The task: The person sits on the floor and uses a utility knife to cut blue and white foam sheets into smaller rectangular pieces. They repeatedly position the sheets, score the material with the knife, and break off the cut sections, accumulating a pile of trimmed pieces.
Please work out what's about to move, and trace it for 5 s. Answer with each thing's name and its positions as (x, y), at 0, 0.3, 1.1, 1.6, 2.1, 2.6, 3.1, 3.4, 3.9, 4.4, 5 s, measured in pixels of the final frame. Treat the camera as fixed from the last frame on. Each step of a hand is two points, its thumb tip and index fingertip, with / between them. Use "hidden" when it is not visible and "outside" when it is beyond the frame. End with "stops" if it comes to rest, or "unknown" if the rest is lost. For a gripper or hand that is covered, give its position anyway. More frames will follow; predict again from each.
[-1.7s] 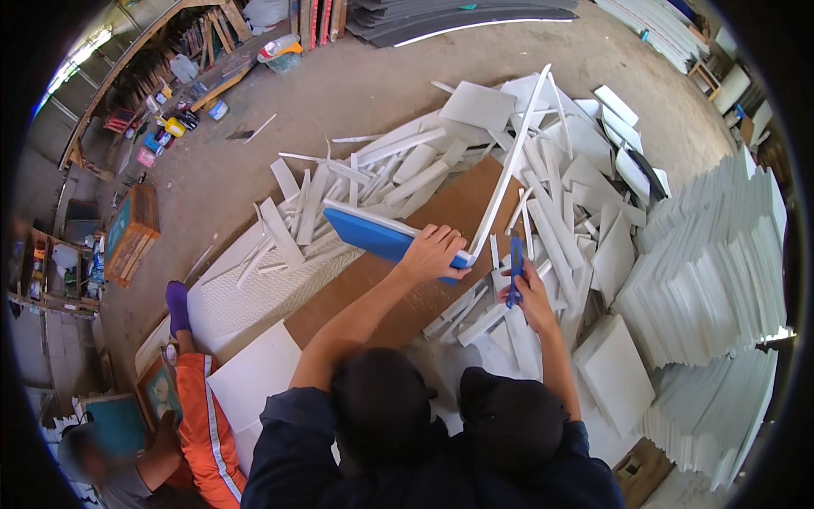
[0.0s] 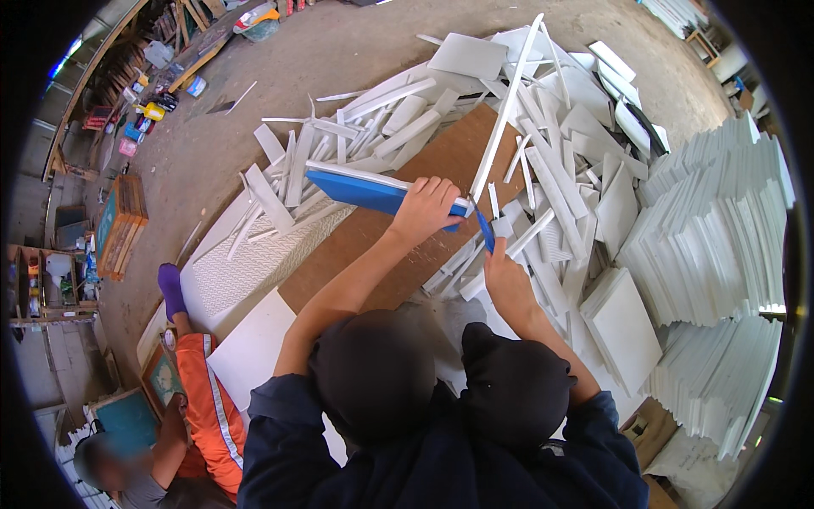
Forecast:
blue utility knife: (486, 232) (485, 231) (479, 227) (471, 225) (470, 228) (465, 246) (503, 227) (505, 161) (493, 170) (491, 189) (490, 174)
blue and white foam rectangle: (382, 193) (381, 193) (383, 197) (385, 197) (386, 199) (385, 195) (392, 192) (406, 215) (397, 218) (404, 218) (402, 213)
long white foam sheet: (506, 106) (506, 105) (503, 107) (496, 117) (495, 119) (535, 143) stops
left hand: (460, 221)/(452, 197) (459, 221)/(453, 198) (456, 220)/(453, 194) (453, 224)/(452, 198) (452, 224)/(459, 198) (455, 221)/(466, 194) (442, 180)/(435, 151) (409, 148)/(396, 127) (336, 152)/(320, 139) (358, 243)/(334, 224) (355, 240)/(331, 217)
right hand: (487, 257)/(498, 254) (487, 258)/(497, 254) (484, 254)/(491, 249) (474, 257)/(482, 248) (473, 257)/(480, 249) (469, 265)/(471, 262) (504, 248)/(508, 251) (482, 190)/(493, 185) (463, 189)/(483, 183) (474, 206)/(488, 202) (475, 194)/(484, 187)

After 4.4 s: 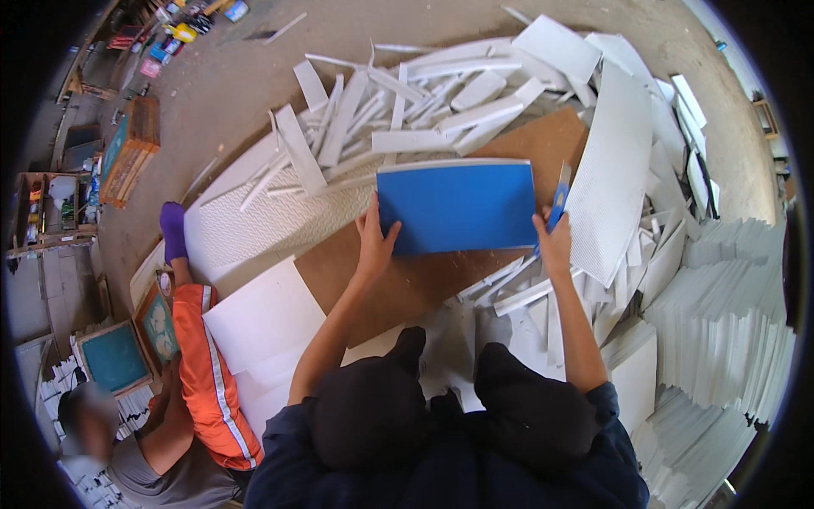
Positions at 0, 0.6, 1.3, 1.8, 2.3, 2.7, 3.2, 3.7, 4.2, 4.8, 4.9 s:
blue utility knife: (558, 204) (562, 186) (561, 188) (560, 186) (558, 188) (552, 187) (554, 188) (554, 188) (551, 189) (545, 187) (544, 185)
left hand: (397, 222)/(374, 194) (396, 221)/(373, 188) (395, 220)/(374, 186) (398, 226)/(376, 189) (401, 227)/(378, 192) (399, 227)/(372, 193) (402, 255)/(382, 200) (407, 253)/(385, 205) (477, 258)/(475, 204) (513, 247)/(500, 185) (508, 243)/(499, 184)
right hand: (535, 216)/(551, 216) (540, 203)/(551, 198) (542, 204)/(551, 199) (539, 205)/(551, 200) (537, 207)/(549, 202) (535, 206)/(548, 200) (537, 208)/(549, 203) (536, 207)/(549, 202) stops

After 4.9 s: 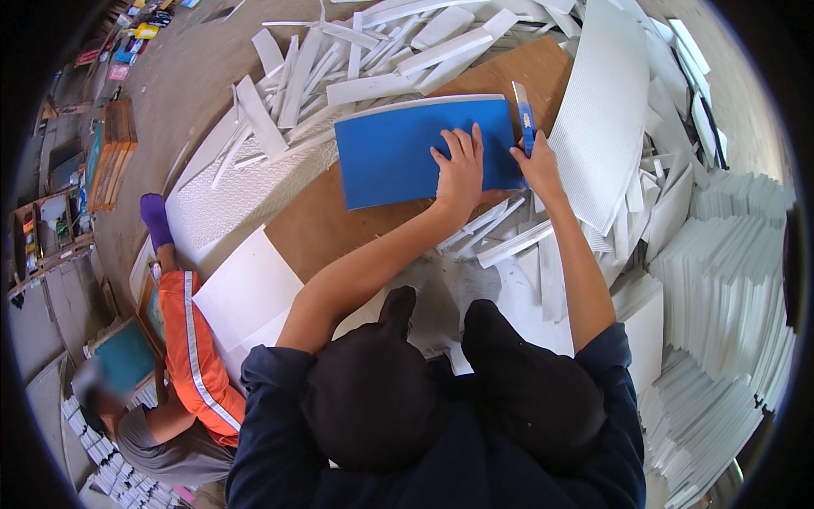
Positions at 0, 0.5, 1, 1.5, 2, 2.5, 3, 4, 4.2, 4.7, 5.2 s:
blue utility knife: (527, 126) (532, 129) (539, 128) (510, 57) (530, 31) (523, 109) (483, 115) (580, 152) (639, 144) (588, 188) (553, 195)
blue and white foam rectangle: (427, 151) (429, 151) (433, 147) (418, 156) (404, 103) (442, 135) (421, 148) (423, 168) stops
left hand: (490, 191)/(472, 127) (371, 179)/(335, 154) (365, 154)/(349, 148) (352, 121)/(348, 96) (293, 67)/(295, 49) (406, 156)/(393, 133) (396, 180)/(366, 157) (526, 124)/(537, 97) (689, 141)/(686, 99) (586, 110)/(611, 77) (529, 94)/(573, 74)
right hand: (513, 149)/(527, 143) (517, 150)/(530, 144) (523, 151)/(535, 145) (487, 107)/(506, 74) (479, 60)/(510, 55) (482, 117)/(508, 119) (462, 145)/(483, 130) (598, 169)/(562, 196) (659, 202)/(583, 221) (594, 218)/(537, 237) (546, 240)/(499, 226)

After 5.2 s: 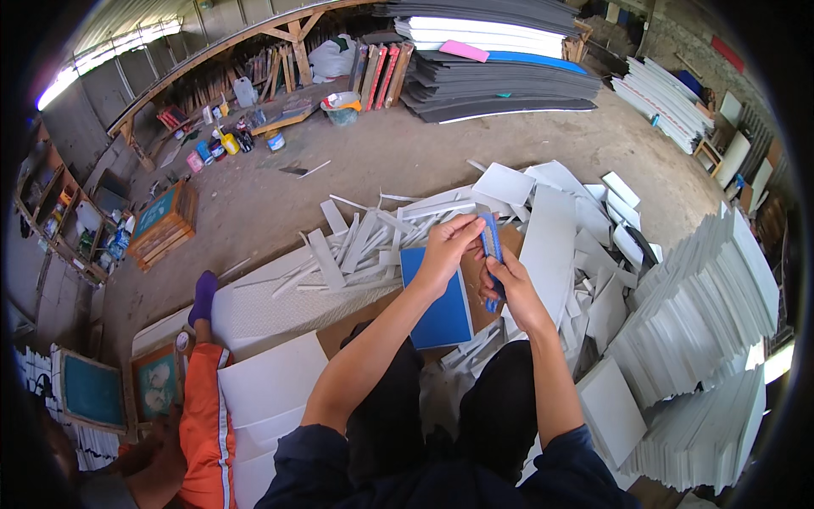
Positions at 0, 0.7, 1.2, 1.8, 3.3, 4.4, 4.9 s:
blue utility knife: (491, 248) (479, 280) (471, 273) (458, 272) (457, 269) (463, 281) (454, 270)
blue and white foam rectangle: (438, 300) (435, 296) (433, 304) (437, 314) stops
left hand: (481, 223)/(493, 221) (435, 279)/(416, 251) (444, 284)/(438, 253) (445, 293)/(449, 266) (452, 329)/(446, 274) (451, 327)/(446, 272) unknown
right hand: (491, 257)/(479, 262) (476, 286)/(481, 288) (469, 279)/(475, 283) (459, 280)/(466, 281) (458, 276)/(464, 278) (464, 288)/(468, 290) (454, 275)/(459, 280)

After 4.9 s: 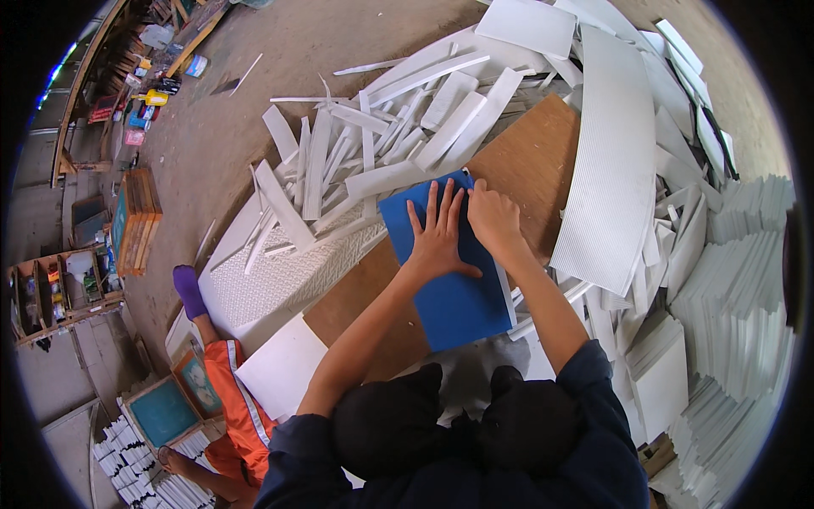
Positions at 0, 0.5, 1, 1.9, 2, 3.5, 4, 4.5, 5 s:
blue utility knife: (469, 183) (506, 285) (499, 223) (506, 292) (506, 291) (505, 279) (475, 194) (482, 212) (509, 294)
right hand: (471, 192)/(481, 198) (504, 289)/(513, 284) (498, 230)/(508, 225) (509, 303)/(515, 300) (509, 304)/(516, 301) (508, 288)/(519, 285) (477, 204)/(488, 207) (483, 223)/(493, 224) (510, 307)/(518, 307)

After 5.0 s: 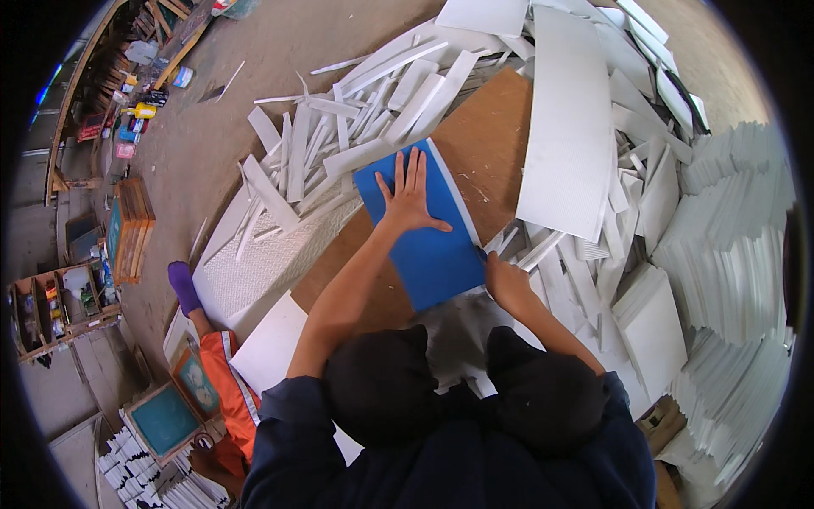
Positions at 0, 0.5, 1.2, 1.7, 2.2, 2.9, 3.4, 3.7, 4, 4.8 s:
blue utility knife: (483, 255) (529, 244) (490, 228) (469, 215) (484, 244) (465, 214) (485, 242) (469, 216) (477, 232) (465, 209)
blue and white foam rectangle: (421, 225) (419, 223) (412, 193) stops
left hand: (448, 233)/(418, 155) (451, 259)/(446, 218) (456, 263)/(454, 227) (463, 263)/(458, 218) stops
right hand: (485, 267)/(494, 267) (521, 250)/(529, 253) (491, 238)/(499, 238) (472, 227)/(483, 227) (486, 255)/(493, 252) (472, 228)/(478, 225) (489, 254)/(495, 251) (470, 224)/(480, 225) (484, 248)/(488, 243) (466, 219)/(476, 219)

